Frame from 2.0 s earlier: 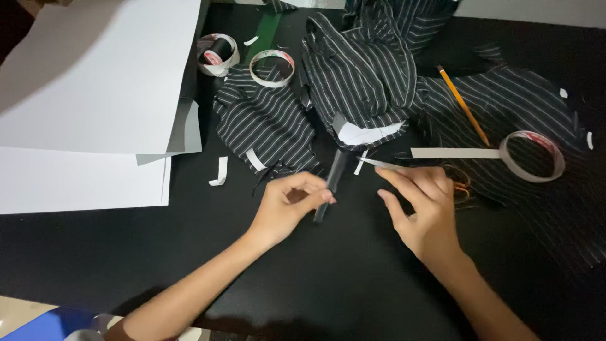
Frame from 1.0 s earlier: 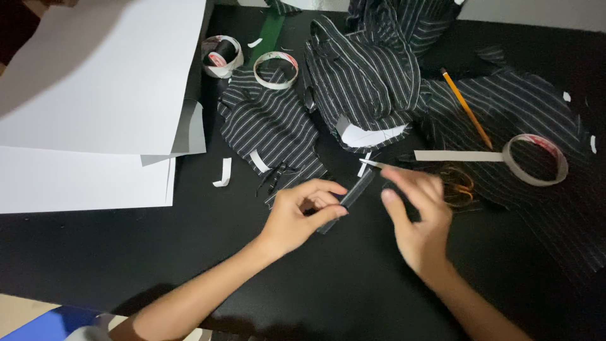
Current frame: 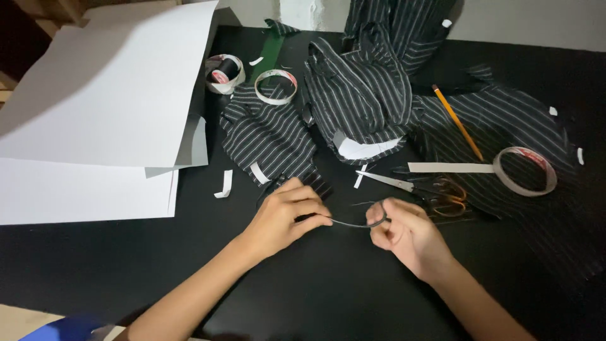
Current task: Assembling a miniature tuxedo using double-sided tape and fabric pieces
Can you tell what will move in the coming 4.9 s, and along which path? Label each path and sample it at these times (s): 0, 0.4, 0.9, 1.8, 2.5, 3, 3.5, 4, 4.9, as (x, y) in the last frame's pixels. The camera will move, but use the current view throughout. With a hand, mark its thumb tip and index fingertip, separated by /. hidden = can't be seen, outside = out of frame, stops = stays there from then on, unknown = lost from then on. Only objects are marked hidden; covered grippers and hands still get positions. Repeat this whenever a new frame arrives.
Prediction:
narrow pinstriped fabric strip: (358, 225) (350, 254) (344, 237) (340, 229) (345, 233) (343, 237) (340, 234) (340, 227) (375, 192)
left hand: (332, 219)/(331, 218) (341, 237)/(348, 230) (336, 227)/(342, 218) (340, 223)/(343, 214) (337, 232)/(336, 228) (336, 239)/(335, 234) (337, 228)/(330, 207) (340, 231)/(340, 205) (375, 176)/(366, 161)
right hand: (387, 203)/(375, 219) (353, 243)/(346, 250) (357, 222)/(350, 221) (348, 226)/(349, 210) (360, 217)/(356, 205) (359, 220)/(352, 206) (347, 230)/(347, 211) (344, 228)/(344, 211) (386, 194)/(389, 187)

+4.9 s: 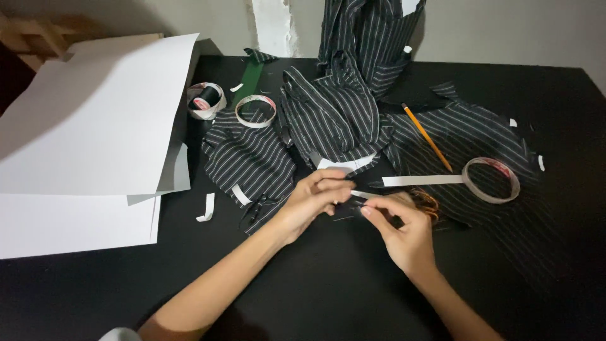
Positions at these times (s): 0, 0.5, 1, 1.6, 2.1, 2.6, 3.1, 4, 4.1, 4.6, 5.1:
narrow pinstriped fabric strip: (354, 207) (355, 170) (352, 164) (353, 166) (352, 170) (348, 182) (348, 187) (364, 230) (362, 232) (352, 223) (340, 213)
thin white tape strip: (339, 193) (339, 193) (339, 193) (339, 193) (339, 193) (339, 193) (339, 193) (360, 245) (353, 238) (342, 234) (338, 223)
left hand: (352, 192)/(345, 178) (338, 165)/(341, 167) (334, 165)/(337, 164) (341, 160)/(335, 161) (343, 161)/(336, 163) (343, 164)/(332, 168) (346, 159)/(335, 169) (335, 235)/(350, 233) (331, 227)/(342, 227) (342, 222)/(338, 217) (354, 228)/(357, 207)
right hand: (365, 208)/(366, 202) (354, 157)/(361, 148) (345, 152)/(347, 141) (351, 147)/(355, 123) (359, 159)/(366, 159) (378, 169)/(380, 175) (382, 192)/(386, 191) (378, 217)/(365, 221) (376, 224)/(366, 224) (362, 235)/(368, 234) (370, 214)/(374, 218)

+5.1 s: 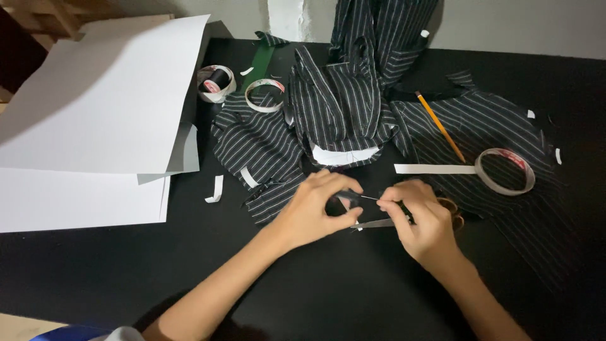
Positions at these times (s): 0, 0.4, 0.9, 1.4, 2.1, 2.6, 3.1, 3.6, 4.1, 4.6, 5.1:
narrow pinstriped fabric strip: (347, 198) (345, 204) (348, 195) (326, 149) (325, 145) (315, 200) (307, 210) (307, 210) (307, 212) (305, 216) (302, 212)
miniature pinstriped garment with white lining: (339, 110) (339, 110) (339, 110) (334, 102) (331, 94) (334, 129) (331, 127) (329, 127) (329, 128) (326, 129) (324, 129)
sewing needle with black thread: (370, 198) (364, 200) (378, 190) (391, 180) (333, 124) (327, 171) (332, 163) (321, 177) (322, 178) (316, 177) (311, 174)
left hand: (361, 214)/(364, 192) (361, 206)/(367, 204) (346, 190)/(355, 174) (335, 146)/(315, 151) (319, 139)/(303, 141) (324, 179)/(319, 186) (324, 185)/(316, 195) (315, 181)/(309, 195) (316, 186)/(312, 193) (310, 189)/(305, 199) (308, 185)/(304, 194)
right hand: (377, 200)/(381, 204) (369, 204)/(362, 199) (414, 186)/(406, 177) (397, 188)/(400, 201) (334, 135)/(330, 131) (326, 179)/(323, 179) (343, 173)/(332, 168) (338, 173)/(326, 174) (338, 178)/(328, 175) (330, 177)/(321, 176) (320, 174)/(314, 173)

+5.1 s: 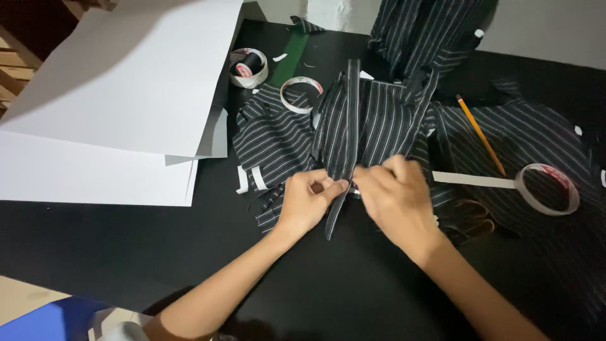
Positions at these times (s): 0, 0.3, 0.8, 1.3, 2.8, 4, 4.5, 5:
narrow pinstriped fabric strip: (334, 212) (335, 215) (337, 216) (348, 229) stops
miniature pinstriped garment with white lining: (373, 131) (370, 130) (370, 132) (378, 140) stops
sewing needle with black thread: (352, 176) (353, 176) (358, 187) (363, 197) hidden (363, 196) stops
left hand: (343, 185)/(338, 194) (344, 185)/(338, 197) (348, 185)/(344, 193) (362, 190)/(353, 205) (360, 192)/(338, 212) (358, 193)/(337, 206) (363, 196)/(339, 213) (361, 196)/(349, 206)
right hand: (362, 176)/(356, 175) (360, 168)/(359, 175) (387, 185)/(384, 175) (363, 199)/(358, 196) (580, 210)/(577, 223) (371, 203)/(363, 205) (372, 202)/(366, 214) (367, 204)/(365, 203)

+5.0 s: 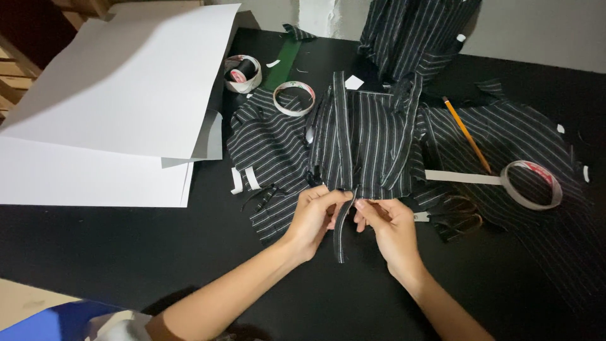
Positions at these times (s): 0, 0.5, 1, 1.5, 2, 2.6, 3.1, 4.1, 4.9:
sewing needle with black thread: (356, 196) (360, 199) hidden hidden hidden hidden (369, 195) (357, 194) hidden
left hand: (351, 195)/(340, 205) (356, 199)/(348, 209) (358, 198)/(348, 208) (355, 198)/(330, 215) (356, 204)/(337, 217) (350, 199)/(324, 208) (348, 202)/(341, 210) (349, 203)/(341, 213) (337, 202)/(334, 211)
right hand: (358, 204)/(356, 203) (362, 203)/(357, 203) (367, 203)/(359, 210) (370, 205)/(378, 201) (406, 196)/(401, 202) (505, 181)/(489, 174) (383, 195)/(370, 195) (380, 190)/(372, 194) (349, 195)/(357, 209)

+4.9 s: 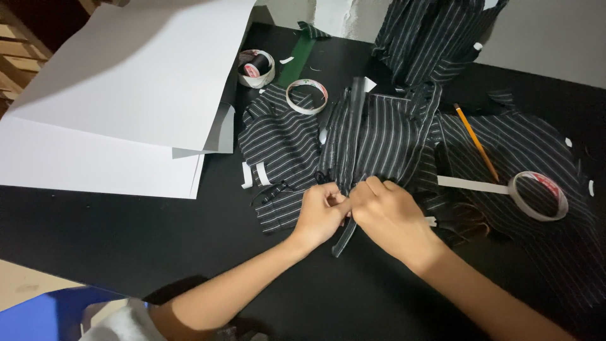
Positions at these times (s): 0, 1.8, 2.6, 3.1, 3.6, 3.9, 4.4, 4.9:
narrow pinstriped fabric strip: (347, 233) (341, 219) (346, 220) (353, 229) (360, 233) stops
left hand: (349, 200)/(345, 208) (359, 187)/(331, 205) (363, 185)/(334, 202) (368, 194)/(354, 209) (371, 200)/(359, 216) (375, 203)/(361, 219) (372, 203)/(361, 216) (373, 204)/(344, 218)
right hand: (363, 194)/(369, 207) (550, 191)/(557, 187) (525, 210)/(528, 212) (375, 209)/(372, 205) (373, 210)/(369, 203) (378, 211)/(374, 204) (372, 214)/(368, 205) (402, 209)/(406, 208)

